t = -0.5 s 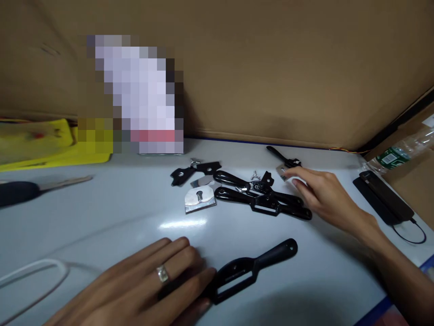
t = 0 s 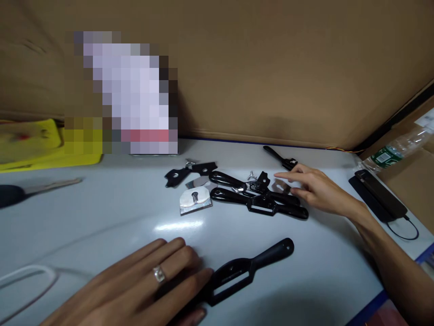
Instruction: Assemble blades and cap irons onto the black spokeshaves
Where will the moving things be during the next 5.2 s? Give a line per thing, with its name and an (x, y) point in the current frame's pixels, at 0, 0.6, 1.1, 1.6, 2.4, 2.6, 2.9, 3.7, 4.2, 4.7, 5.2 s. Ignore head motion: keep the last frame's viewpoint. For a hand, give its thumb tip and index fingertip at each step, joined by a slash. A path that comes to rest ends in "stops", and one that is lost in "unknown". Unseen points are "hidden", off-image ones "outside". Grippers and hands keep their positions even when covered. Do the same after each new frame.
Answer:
black spokeshave body: hidden (235, 267) (237, 273) (239, 280) stops
slotted steel blade: (282, 187) (279, 189) (235, 265) (237, 271) stops
black cap iron: (262, 180) (262, 180) (262, 180) (262, 180) (262, 180) (262, 180) (262, 180) (291, 188) (293, 192) (296, 198) (269, 227)
right hand: (292, 188)/(272, 178) (279, 188)/(291, 185) (245, 251)/(243, 258) (242, 259)/(241, 270) (256, 230)/(253, 244) (287, 186)/(281, 197) (277, 182)/(261, 170) (291, 188)/(279, 185) (294, 197)/(286, 193) (298, 205)/(290, 197) (266, 222)/(272, 228)

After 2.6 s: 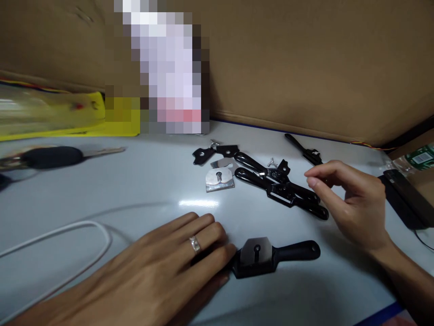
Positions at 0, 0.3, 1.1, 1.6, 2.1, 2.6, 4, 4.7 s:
black cap iron: (283, 168) (283, 168) (309, 181) (311, 185) (314, 192) (289, 215) (255, 255) (255, 255)
silver wing screw: (272, 163) (272, 163) (272, 163) (272, 163) (272, 163) (272, 163) hidden (296, 176)
left hand: (210, 256)/(229, 258) (206, 257)/(229, 257) (203, 258)/(229, 258) (202, 258)/(229, 258) (203, 260)/(229, 255) (219, 256)/(232, 263) (226, 257)/(227, 266) (229, 255)/(235, 263)
right hand: (310, 176)/(303, 187) (296, 173)/(281, 159) (309, 181)/(296, 176) (310, 190)/(303, 185) (315, 199)/(307, 190) (287, 210)/(292, 217) (281, 173)/(265, 152) (302, 176)/(287, 170)

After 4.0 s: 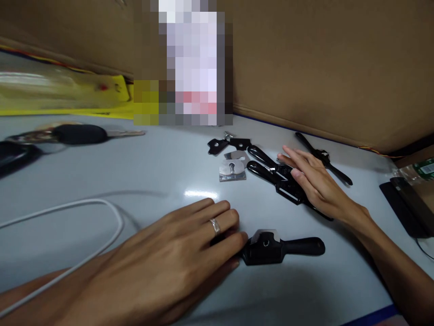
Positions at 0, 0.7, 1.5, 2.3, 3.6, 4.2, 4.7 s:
silver wing screw: hidden (303, 175) (303, 179) (274, 234) hidden (268, 237) (270, 233)
left hand: (239, 244)/(236, 254) (242, 242)/(244, 251) (234, 243)/(244, 250) (227, 239)/(239, 252) (225, 235)/(237, 256) (233, 247)/(243, 249) (238, 242)/(244, 249)
right hand: (290, 170)/(275, 149) (308, 176)/(294, 169) (307, 179)/(300, 179) (284, 230)/(284, 257) (269, 230)/(263, 247) (276, 227)/(270, 239) (256, 226)/(276, 253)

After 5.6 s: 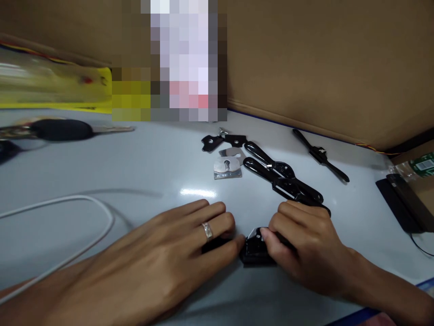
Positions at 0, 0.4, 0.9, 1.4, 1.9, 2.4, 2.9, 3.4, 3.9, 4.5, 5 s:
silver wing screw: (260, 233) (265, 240) (264, 239) (264, 238) (265, 237) (265, 237) (268, 239) (262, 233) (265, 240) stops
left hand: (220, 235)/(237, 250) (222, 265)/(235, 255) (226, 241)/(235, 251) (223, 237)/(233, 255) (224, 234)/(233, 251) (232, 241)/(235, 249) (229, 242)/(234, 252) (228, 241)/(232, 254) (232, 241)/(234, 252) (229, 240)/(231, 256) (228, 237)/(232, 254)
right hand: (268, 222)/(272, 250) (271, 236)/(264, 250) (260, 241)/(248, 241) (248, 249)/(253, 242) (283, 233)/(265, 251) (266, 228)/(254, 239) (256, 235)/(258, 245) (274, 221)/(270, 246) (272, 232)/(274, 250) (271, 233)/(266, 246) (278, 229)/(266, 257)

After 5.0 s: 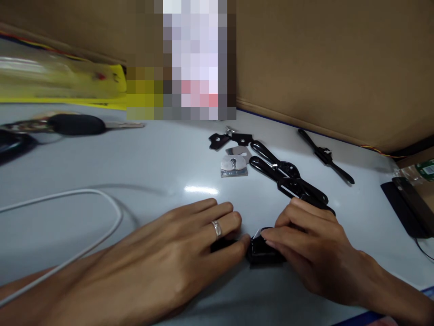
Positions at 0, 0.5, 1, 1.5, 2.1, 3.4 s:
right hand: (282, 229)/(270, 256) (273, 223)/(275, 248) (269, 252)/(280, 278) (293, 231)/(283, 249) (295, 241)/(284, 264) (287, 245)/(271, 255)

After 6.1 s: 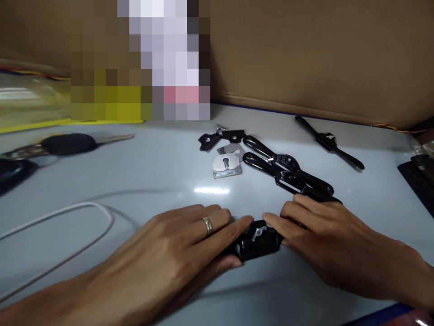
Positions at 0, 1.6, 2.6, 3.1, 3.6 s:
black spokeshave body: (259, 244) (257, 248) (258, 253) (258, 256) (262, 249)
silver wing screw: (259, 232) (259, 232) (264, 242) (263, 247) (264, 240)
right hand: (307, 229)/(267, 229) (298, 238)/(294, 268) (268, 242)/(272, 261) (263, 237)/(278, 257) (292, 247)/(297, 251)

